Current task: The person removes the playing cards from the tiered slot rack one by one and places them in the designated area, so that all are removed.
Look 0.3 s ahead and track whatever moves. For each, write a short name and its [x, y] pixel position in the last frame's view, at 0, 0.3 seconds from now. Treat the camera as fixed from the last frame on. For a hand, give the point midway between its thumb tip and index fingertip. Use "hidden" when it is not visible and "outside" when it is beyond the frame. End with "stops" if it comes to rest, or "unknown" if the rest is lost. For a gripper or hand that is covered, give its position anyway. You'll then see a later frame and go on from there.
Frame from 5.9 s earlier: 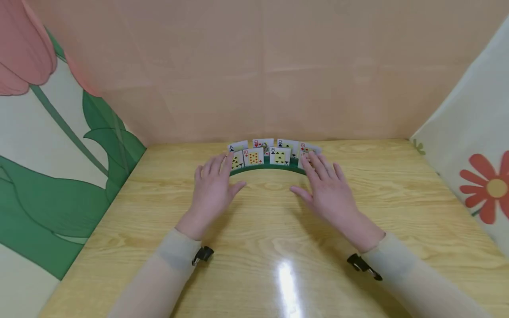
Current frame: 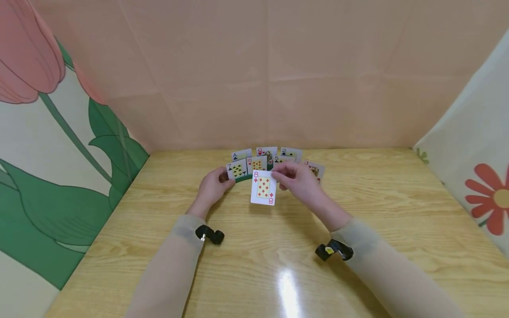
eight of diamonds card: [263, 187] [255, 194]
right hand: [281, 175] [270, 181]

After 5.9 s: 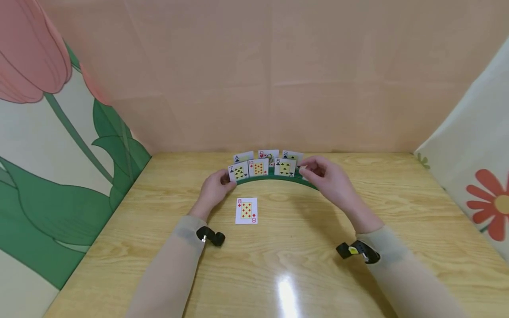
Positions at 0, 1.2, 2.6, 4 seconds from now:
right hand: [310, 168] [334, 163] [332, 169] [326, 163]

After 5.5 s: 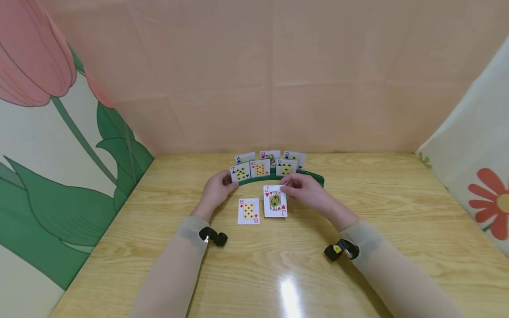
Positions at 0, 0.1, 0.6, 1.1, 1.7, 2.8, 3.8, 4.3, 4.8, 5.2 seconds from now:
right hand: [290, 187] [289, 189] [289, 195] [287, 197] [287, 198] [287, 200] [287, 200] [289, 187] [298, 169] [303, 164]

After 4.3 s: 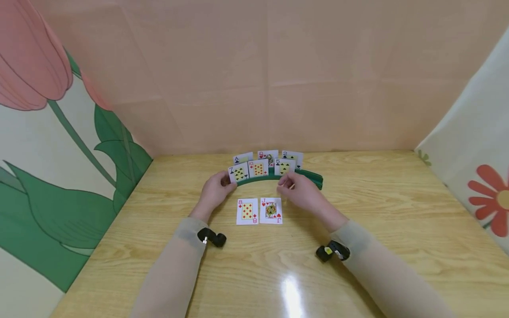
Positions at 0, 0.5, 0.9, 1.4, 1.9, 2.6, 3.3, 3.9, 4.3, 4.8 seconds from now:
five of clubs card: [285, 168] [285, 168] [285, 168] [285, 167] [285, 167] [284, 170] [283, 167] [269, 179] [262, 193] [252, 211]
right hand: [288, 187] [296, 168] [301, 163] [302, 164] [301, 165] [300, 169] [300, 166] [288, 171] [279, 183] [269, 198]

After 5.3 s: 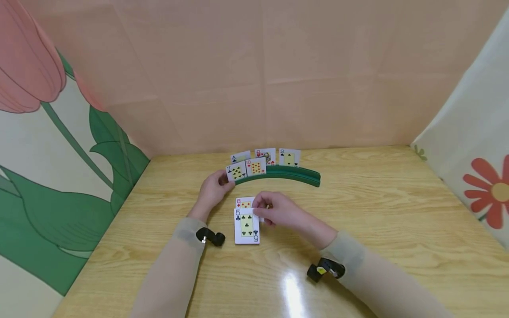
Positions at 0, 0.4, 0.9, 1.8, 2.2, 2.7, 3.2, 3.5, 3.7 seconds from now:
five of clubs card: [247, 226] [245, 237] [246, 243] stops
right hand: [263, 211] [261, 222] [263, 229] [263, 231] [263, 231] [263, 232] [262, 230] [264, 218] [268, 206]

